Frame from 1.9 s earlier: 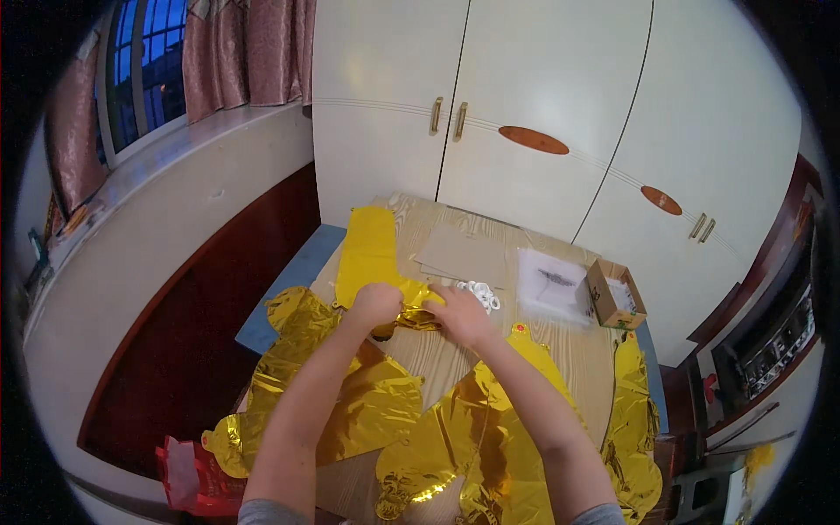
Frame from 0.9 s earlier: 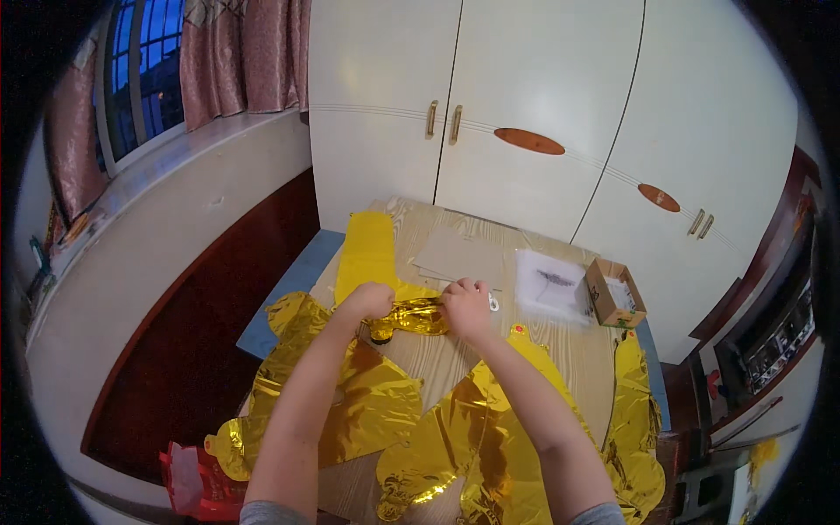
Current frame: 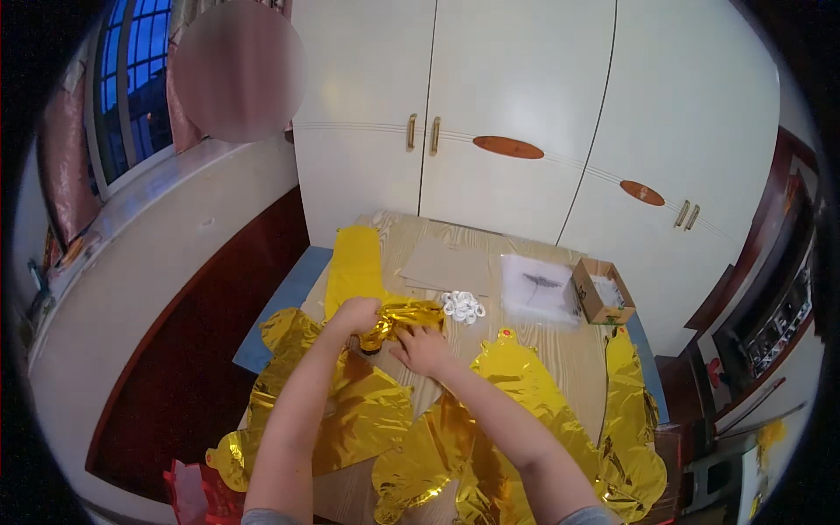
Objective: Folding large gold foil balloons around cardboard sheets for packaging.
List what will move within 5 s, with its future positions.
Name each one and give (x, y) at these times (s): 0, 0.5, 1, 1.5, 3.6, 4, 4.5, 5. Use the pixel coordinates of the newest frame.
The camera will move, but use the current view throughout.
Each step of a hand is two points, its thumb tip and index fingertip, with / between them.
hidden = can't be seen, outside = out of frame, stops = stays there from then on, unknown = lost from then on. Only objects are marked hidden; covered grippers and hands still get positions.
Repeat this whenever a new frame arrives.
gold foil L-shaped balloon: (367, 286) (362, 280) (330, 230) (280, 200) (528, 474) (513, 474) (511, 471) (503, 478)
left hand: (375, 316)/(375, 313) (345, 243)/(345, 237) (311, 178)/(304, 175) (253, 119)/(248, 115) outside outside (520, 461)/(533, 419) (503, 457)/(510, 414)
right hand: (395, 350)/(398, 332) (389, 348)/(394, 328) (389, 347)/(391, 327) (389, 347)/(391, 329) (565, 472)/(565, 452) (549, 450)/(549, 435) (551, 435)/(555, 410) (538, 450)/(549, 416)

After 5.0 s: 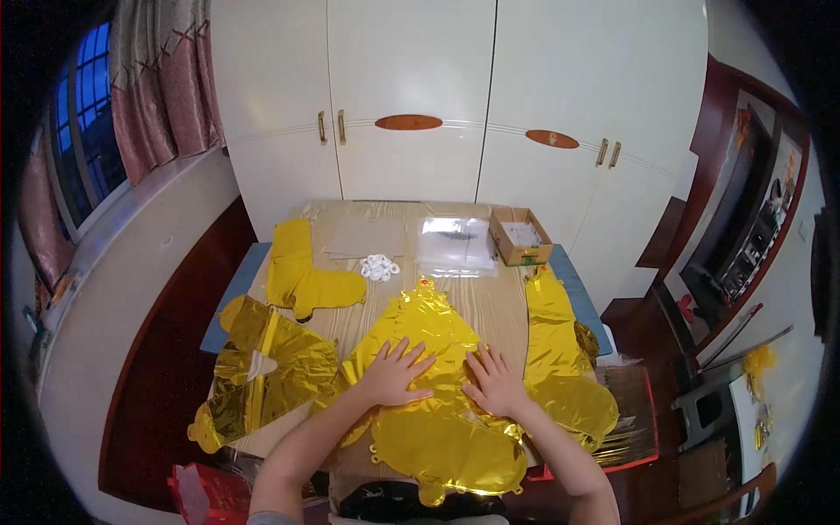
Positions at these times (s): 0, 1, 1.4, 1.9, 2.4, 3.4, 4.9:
right hand: (465, 386)/(472, 353) (467, 390)/(467, 358) (476, 387)/(480, 356) (517, 444)/(531, 420) (501, 477)/(526, 458) (489, 483)/(488, 467) (502, 457)/(503, 446)

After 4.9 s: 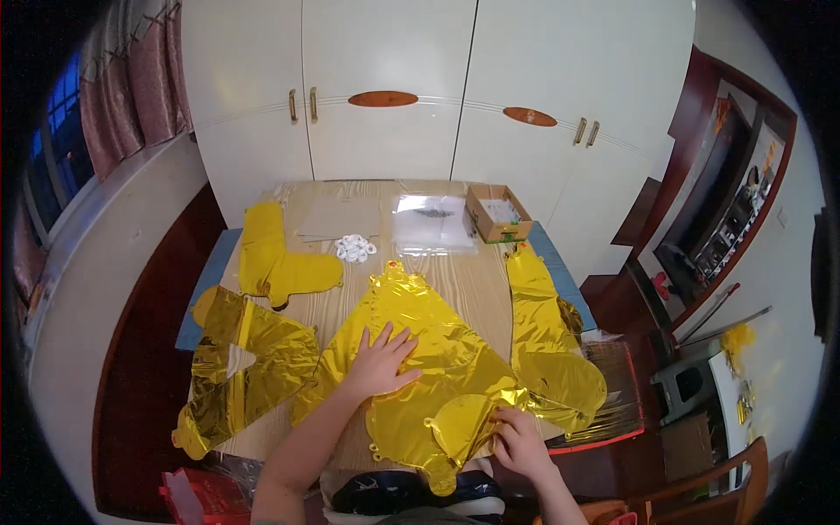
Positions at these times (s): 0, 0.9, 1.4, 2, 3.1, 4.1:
left hand: (419, 374)/(414, 337) (412, 360)/(410, 336) (412, 359)/(410, 335) (408, 356)/(405, 330) (412, 358)/(408, 328) (415, 365)/(407, 327)
right hand: (496, 439)/(497, 428) (496, 439)/(498, 425) (455, 351)/(449, 338) stops

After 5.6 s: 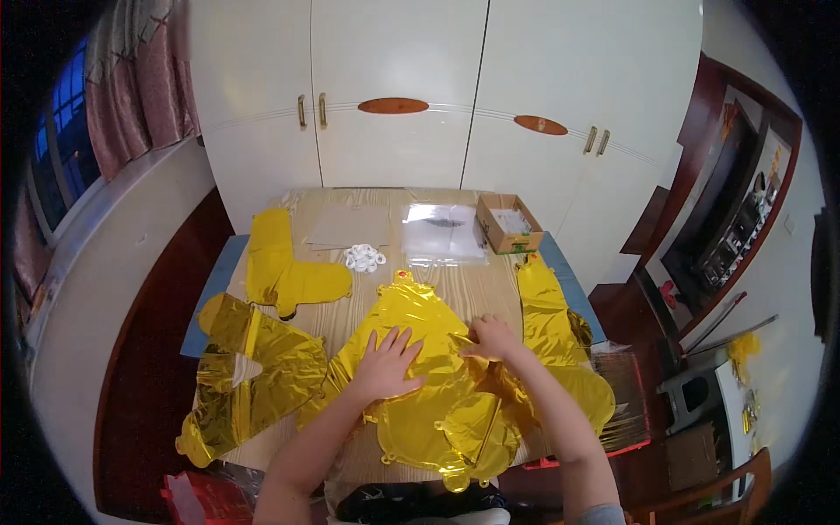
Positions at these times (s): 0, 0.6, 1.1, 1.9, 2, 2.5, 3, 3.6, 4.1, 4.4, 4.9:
left hand: (422, 379)/(417, 340) (425, 379)/(420, 339) (423, 381)/(410, 344) (423, 381)/(409, 345) (423, 381)/(409, 346) (381, 394)/(368, 352) (351, 375)/(339, 355) (313, 397)/(310, 360) (435, 376)/(441, 363) (437, 375)/(443, 362) (439, 374)/(441, 340)
right hand: (461, 354)/(473, 335) (481, 378)/(472, 362) (462, 374)/(451, 356) (449, 380)/(441, 338) (448, 381)/(439, 336) stops

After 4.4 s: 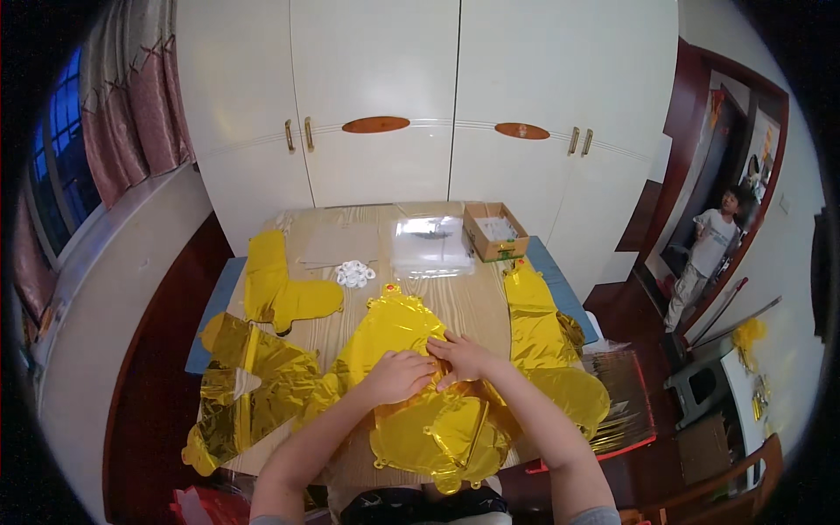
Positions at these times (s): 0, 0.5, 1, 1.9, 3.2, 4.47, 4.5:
left hand: (428, 382)/(433, 369) (430, 382)/(431, 348) (433, 385)/(432, 349) (433, 384)/(431, 349) (433, 405)/(430, 349) unknown
right hand: (439, 393)/(429, 345) (440, 391)/(428, 338) (459, 435)/(454, 397) (505, 471)/(503, 467) (406, 479)/(405, 472) (471, 444)/(461, 427) (470, 446)/(460, 429)

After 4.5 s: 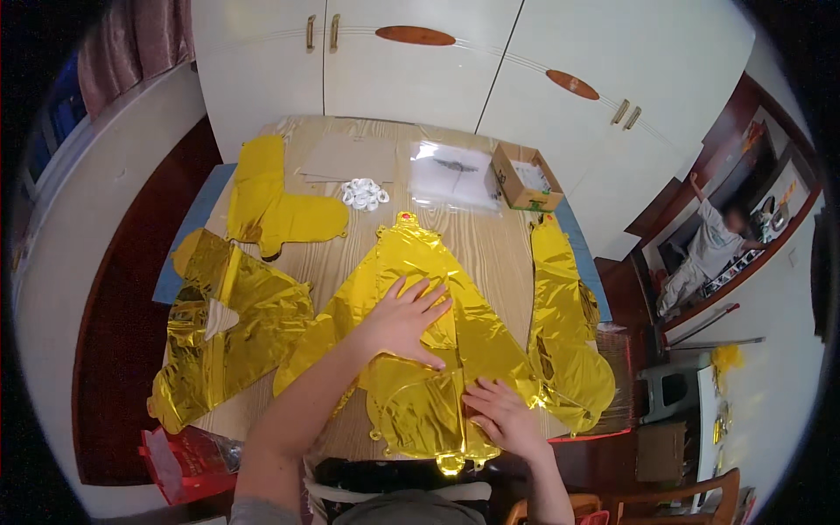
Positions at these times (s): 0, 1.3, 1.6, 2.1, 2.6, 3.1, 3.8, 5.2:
gold foil L-shaped balloon: (420, 381) (419, 384) (418, 381) (420, 387) (426, 392) (436, 394) (416, 392) (414, 396)
right hand: (475, 418)/(468, 397) (454, 422)/(455, 384) (451, 438)/(451, 379) (451, 448)/(449, 378) (449, 450)/(454, 376) (496, 458)/(509, 455) (433, 460)/(438, 451) (456, 443)/(458, 370)

